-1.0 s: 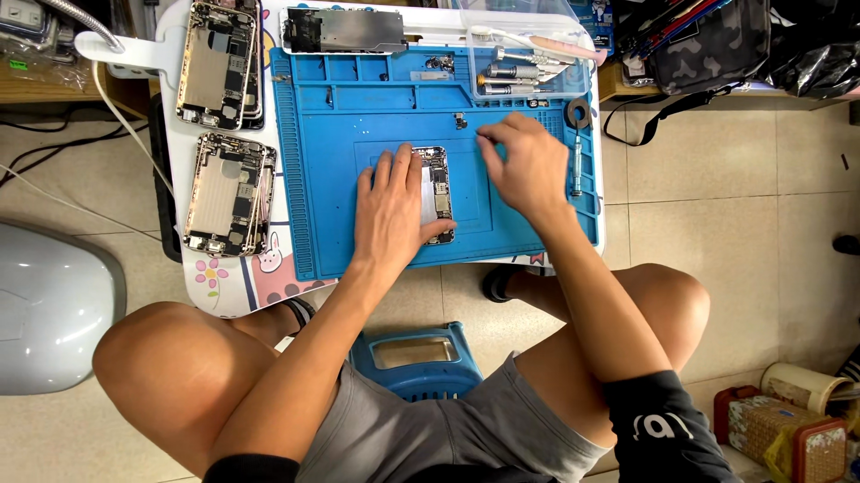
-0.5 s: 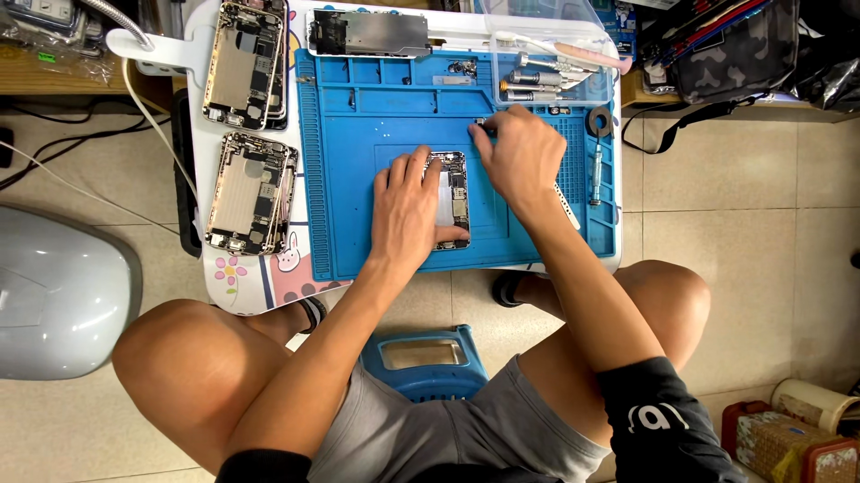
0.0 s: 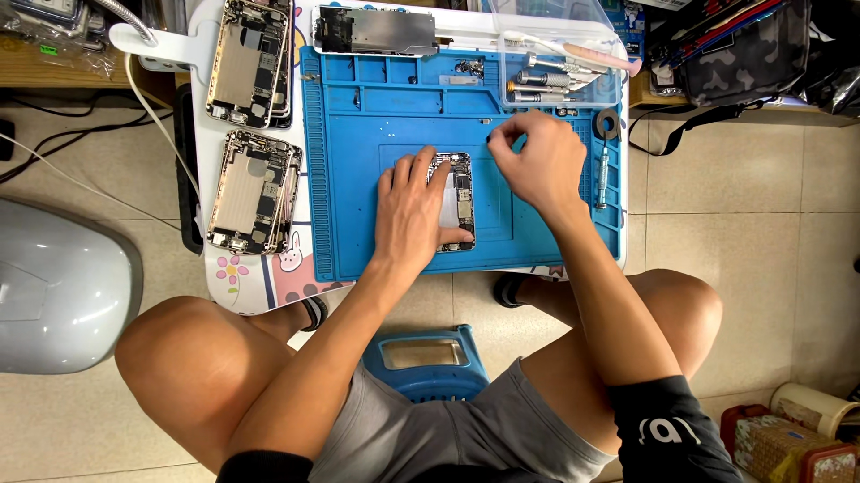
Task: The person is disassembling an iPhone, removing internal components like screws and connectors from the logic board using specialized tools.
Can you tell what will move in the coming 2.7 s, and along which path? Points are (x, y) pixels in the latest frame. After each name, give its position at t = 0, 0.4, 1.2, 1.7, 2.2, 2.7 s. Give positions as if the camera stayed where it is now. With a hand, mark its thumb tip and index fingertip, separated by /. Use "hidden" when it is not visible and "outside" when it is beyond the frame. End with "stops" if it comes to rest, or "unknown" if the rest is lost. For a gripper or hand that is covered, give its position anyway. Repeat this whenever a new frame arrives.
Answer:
small black camera module: (489, 138) (463, 161) (457, 159) (459, 155) stops
right hand: (499, 134)/(497, 140) (479, 153)/(468, 160) (467, 153)/(464, 160) (471, 152)/(461, 150) stops

